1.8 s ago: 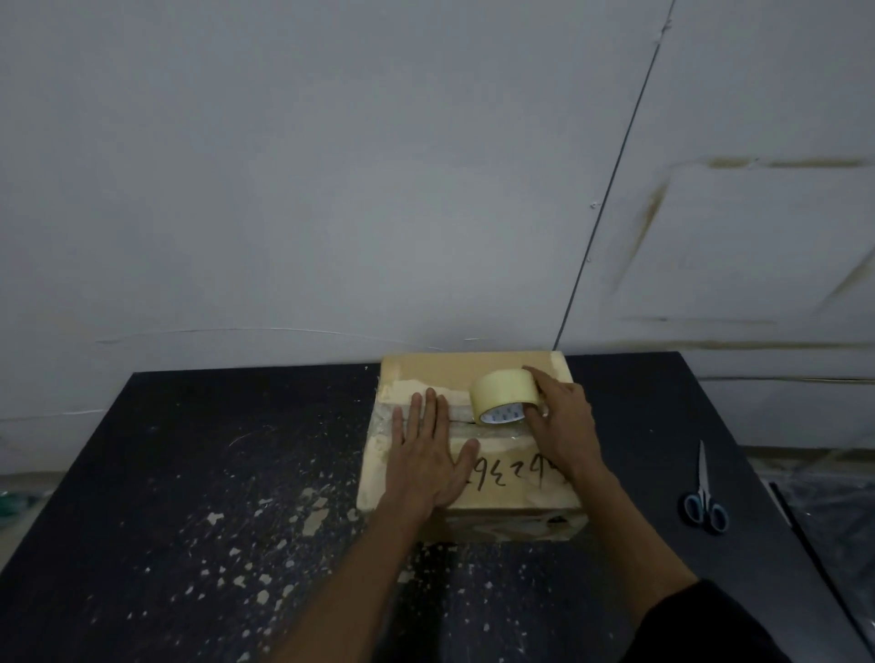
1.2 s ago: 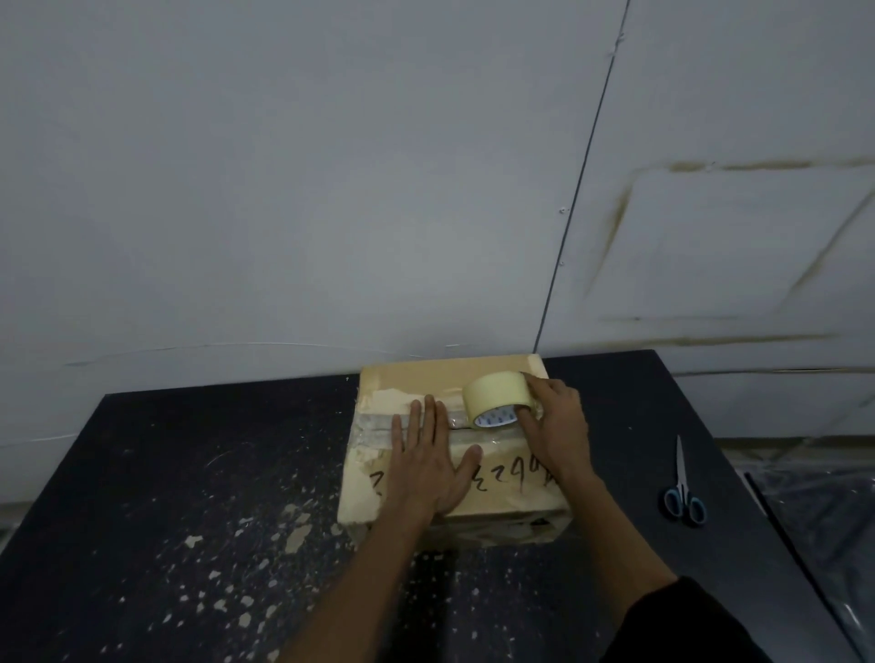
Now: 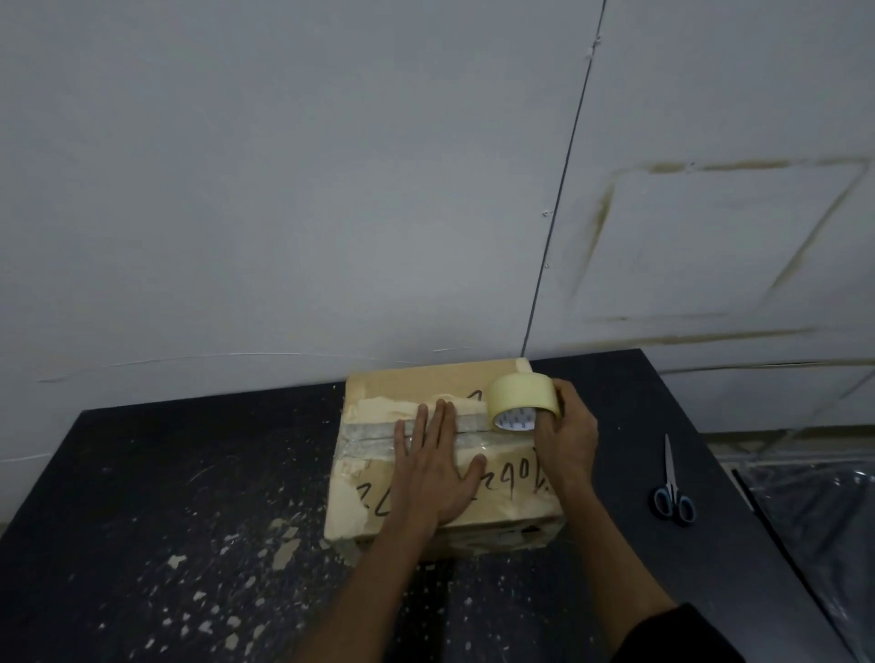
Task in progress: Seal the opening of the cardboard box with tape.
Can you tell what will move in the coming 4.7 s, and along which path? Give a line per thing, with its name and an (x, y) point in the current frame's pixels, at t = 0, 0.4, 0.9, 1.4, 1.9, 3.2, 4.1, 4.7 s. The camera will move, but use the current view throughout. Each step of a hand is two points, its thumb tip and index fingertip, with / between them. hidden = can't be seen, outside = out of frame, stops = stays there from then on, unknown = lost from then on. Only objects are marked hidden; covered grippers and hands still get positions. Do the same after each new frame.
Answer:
cardboard box with handwritten numbers: (443, 454) (443, 455) (444, 451) (445, 454) (445, 455) (439, 451) (420, 448) (415, 450)
roll of clear yellowish tape: (522, 402) (539, 401) (546, 397) (557, 402) (578, 410) (576, 432) (545, 428) (541, 431)
left hand: (480, 452)/(445, 400) (480, 455)/(448, 402) (486, 449)/(459, 394) (490, 453)/(465, 401) (521, 452)/(486, 398) (564, 463)/(540, 405) (533, 451)/(512, 395) (533, 452)/(507, 395)
right hand: (549, 414)/(542, 388) (565, 412)/(563, 381) (564, 404)/(557, 400) (571, 406)/(570, 401) (591, 413)/(580, 421) (569, 442)/(554, 448) (539, 440)/(535, 426) (537, 441)/(543, 429)

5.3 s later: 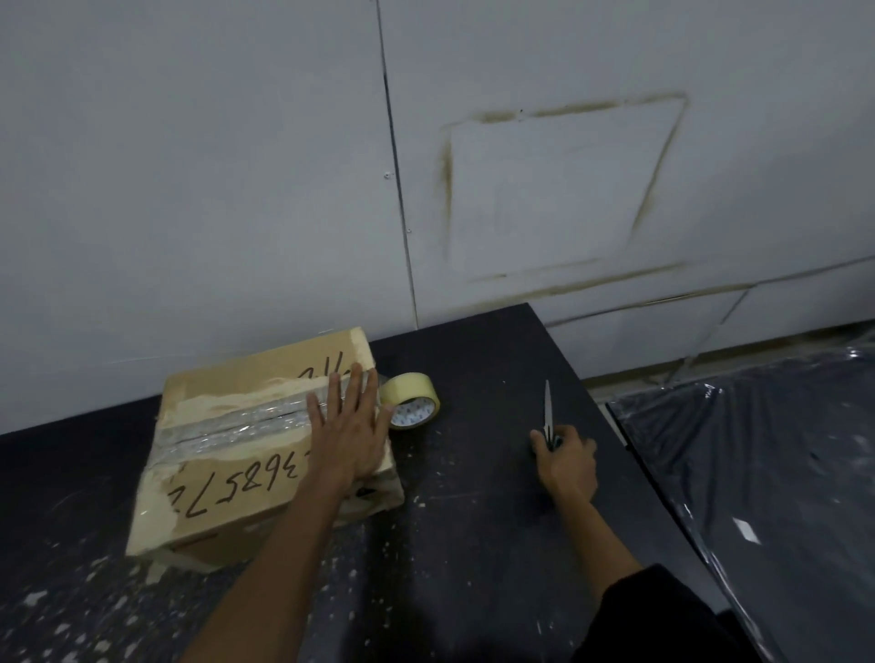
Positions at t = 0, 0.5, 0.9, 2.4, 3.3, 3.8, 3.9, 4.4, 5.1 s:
scissors with blue-black handles: (550, 425) (552, 428) (532, 418) (400, 410) (398, 407) (405, 399) (422, 402) (474, 427) (474, 432)
left hand: (388, 403)/(369, 367) (393, 407)/(373, 368) (397, 407)/(376, 370) (385, 411)/(372, 369) (387, 411)/(373, 370) (386, 412)/(373, 370) (386, 411)/(371, 369) (388, 412)/(375, 369) (368, 414)/(367, 372)
right hand: (534, 431)/(555, 434) (543, 444)/(567, 437) (528, 432)/(538, 430) (402, 406)/(389, 430) (394, 401)/(392, 423) (405, 396)/(396, 409) (417, 398)/(413, 409) (467, 441)/(486, 439) (377, 383)/(373, 372)

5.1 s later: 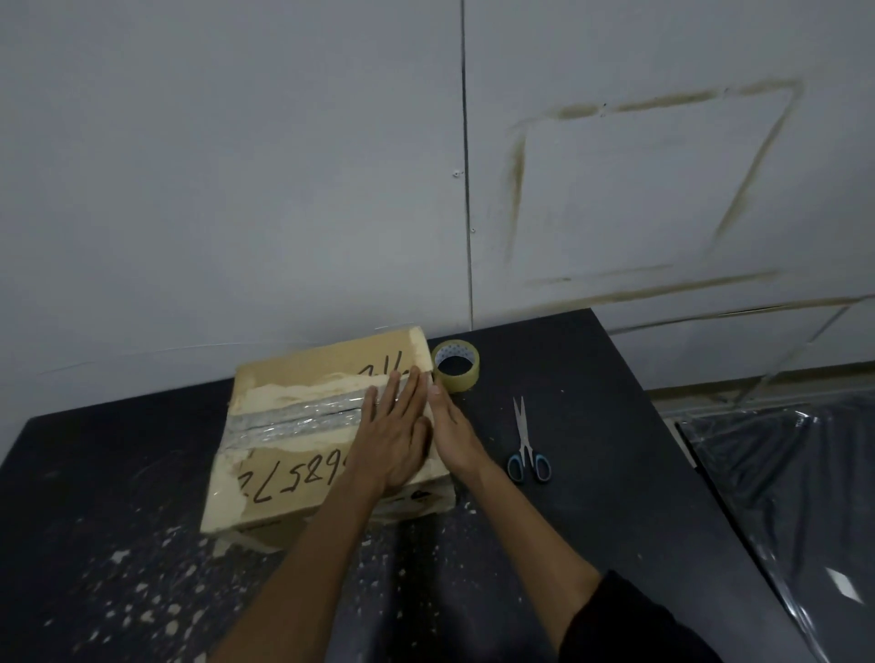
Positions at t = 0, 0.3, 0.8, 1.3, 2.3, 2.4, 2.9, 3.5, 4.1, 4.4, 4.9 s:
roll of clear yellowish tape: (455, 365) (455, 365) (455, 365) (455, 365) (451, 360) (453, 362) (473, 422) (468, 439) stops
left hand: (421, 416)/(421, 373) (420, 417)/(419, 374) (427, 413)/(420, 373) (382, 423)/(366, 385) (380, 423)/(350, 383) (381, 425)/(351, 385) (381, 423)/(353, 382) (359, 437)/(351, 395) (275, 442)/(252, 409) (246, 432)/(219, 419) (238, 433)/(257, 440)
right hand: (432, 385)/(426, 373) (435, 374)/(417, 381) (446, 401)/(419, 401) (424, 388)/(424, 372) (458, 376)/(459, 368) (460, 377)/(461, 375) (483, 442)/(483, 443) (351, 418)/(352, 391) (372, 417)/(404, 380) (405, 392)/(431, 377) (407, 397)/(407, 397)

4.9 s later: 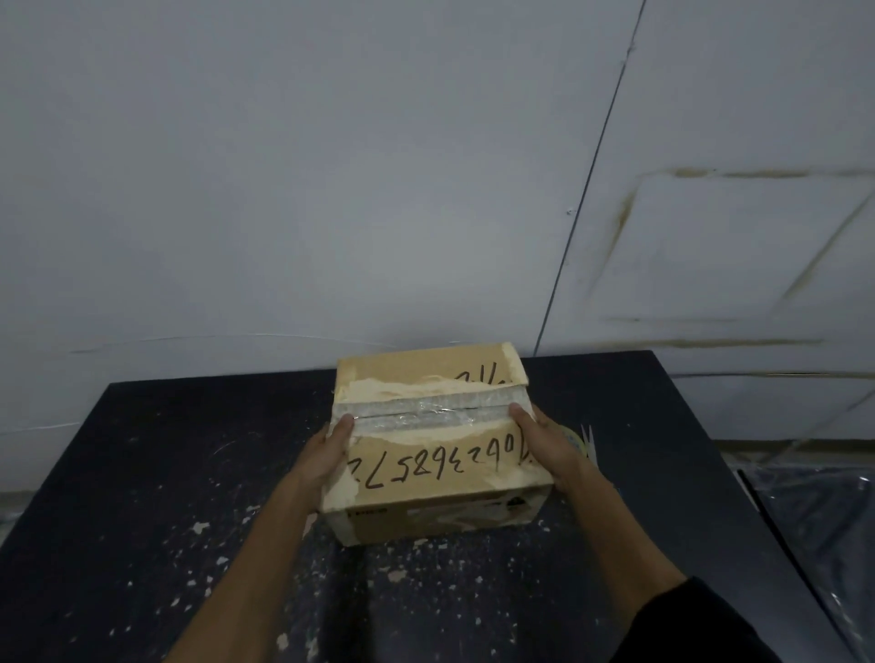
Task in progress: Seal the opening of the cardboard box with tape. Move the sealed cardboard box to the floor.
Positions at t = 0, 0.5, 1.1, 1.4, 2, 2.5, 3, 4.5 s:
cardboard box with handwritten numbers: (435, 439) (432, 350) (415, 181) (395, 199) outside hidden hidden hidden
left hand: (354, 414)/(361, 425) (325, 301)/(339, 332) (245, 67)/(268, 122) (190, 82)/(218, 145) outside unknown
right hand: (512, 404)/(507, 404) (541, 299)/(518, 322) (584, 61)/(555, 139) (565, 63)/(532, 145) outside unknown

